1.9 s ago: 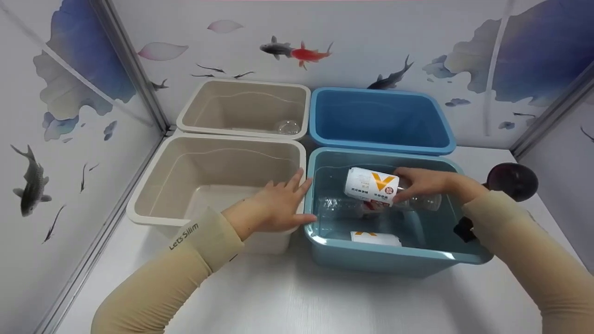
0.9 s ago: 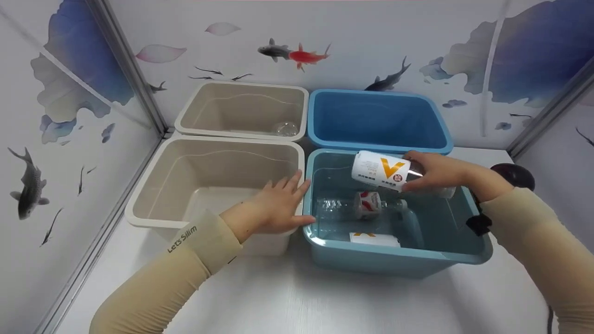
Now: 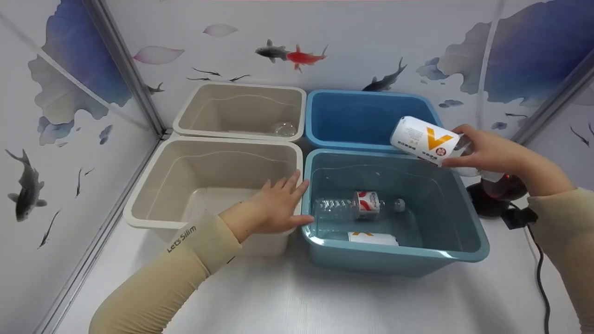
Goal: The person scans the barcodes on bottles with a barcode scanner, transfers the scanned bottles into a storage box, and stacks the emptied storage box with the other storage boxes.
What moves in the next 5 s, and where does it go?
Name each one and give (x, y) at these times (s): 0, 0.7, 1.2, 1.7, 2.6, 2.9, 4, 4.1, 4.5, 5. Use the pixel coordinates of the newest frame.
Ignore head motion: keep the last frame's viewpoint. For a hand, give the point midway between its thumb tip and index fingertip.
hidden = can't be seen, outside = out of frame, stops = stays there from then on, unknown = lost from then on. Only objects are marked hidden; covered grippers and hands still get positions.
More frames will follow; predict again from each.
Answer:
bottle with white and orange V label: (445, 148) (486, 148) (491, 156) (497, 158) (495, 178) (491, 180) (512, 167) (514, 166) (519, 157) (529, 147)
right hand: (447, 152) (488, 152) (495, 159) (500, 164) (503, 181) (499, 183) (523, 174) (525, 174) (531, 168) (539, 158)

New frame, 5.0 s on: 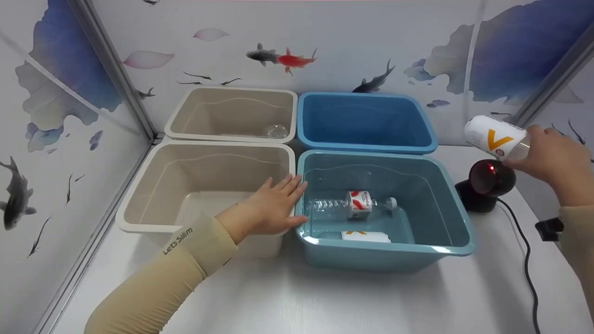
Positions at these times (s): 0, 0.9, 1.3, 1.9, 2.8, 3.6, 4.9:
bottle with white and orange V label: (512, 144) (504, 128) (490, 123) (462, 117) (430, 117) (393, 120) (367, 128)
right hand: (522, 154) (513, 135) (496, 128) (467, 122) (436, 122) (400, 123) (373, 130)

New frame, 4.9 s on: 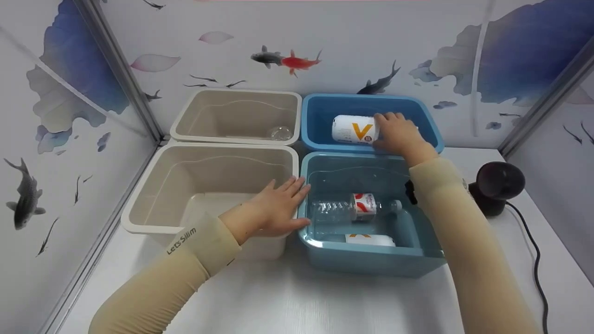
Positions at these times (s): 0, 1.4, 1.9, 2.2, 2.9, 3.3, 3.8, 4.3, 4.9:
bottle with white and orange V label: (371, 130) hidden (363, 144) stops
right hand: (378, 133) (380, 136) (375, 144) (370, 153) (366, 184) (366, 198) (368, 206) (366, 214) (362, 221)

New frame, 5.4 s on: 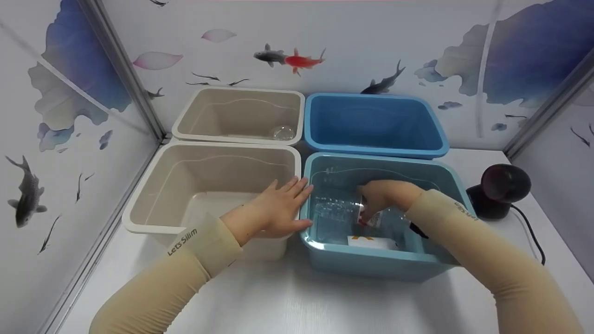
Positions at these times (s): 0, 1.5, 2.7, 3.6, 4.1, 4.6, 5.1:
clear water bottle with red and white label: (357, 209) (393, 160) (496, 130) (501, 163) (488, 176) stops
right hand: (366, 213) (402, 161) (496, 135) (498, 164) (486, 175) (481, 179) (479, 179)

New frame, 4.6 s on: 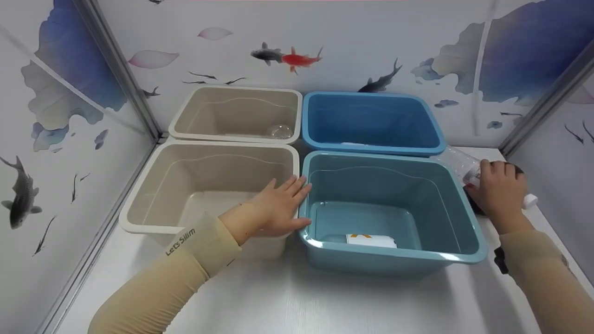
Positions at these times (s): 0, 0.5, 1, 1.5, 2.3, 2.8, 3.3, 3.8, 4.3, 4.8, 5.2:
clear water bottle with red and white label: (481, 175) (481, 175) (478, 176) (482, 173) (503, 156) (510, 147) (513, 133) (511, 122) (504, 113) (490, 103) (480, 97)
right hand: (478, 176) (476, 176) (473, 178) (477, 174) (497, 156) (508, 145) (512, 135) (508, 124) (499, 115) (487, 105) (478, 99)

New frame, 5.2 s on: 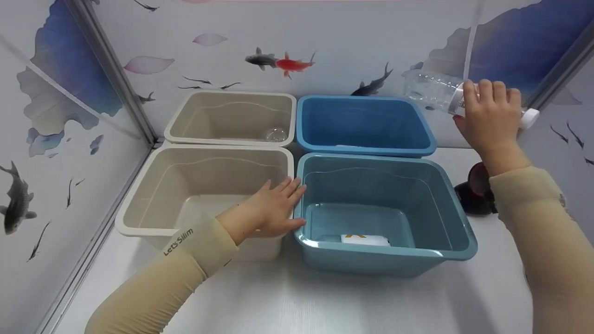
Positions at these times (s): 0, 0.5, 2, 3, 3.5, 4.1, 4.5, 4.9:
clear water bottle with red and white label: (467, 99) (440, 99) (320, 106) (285, 125) (275, 127) (265, 126) (260, 122) (262, 120)
right hand: (465, 101) (438, 96) (319, 105) (285, 130) (281, 129) (286, 132) (294, 124) (292, 120)

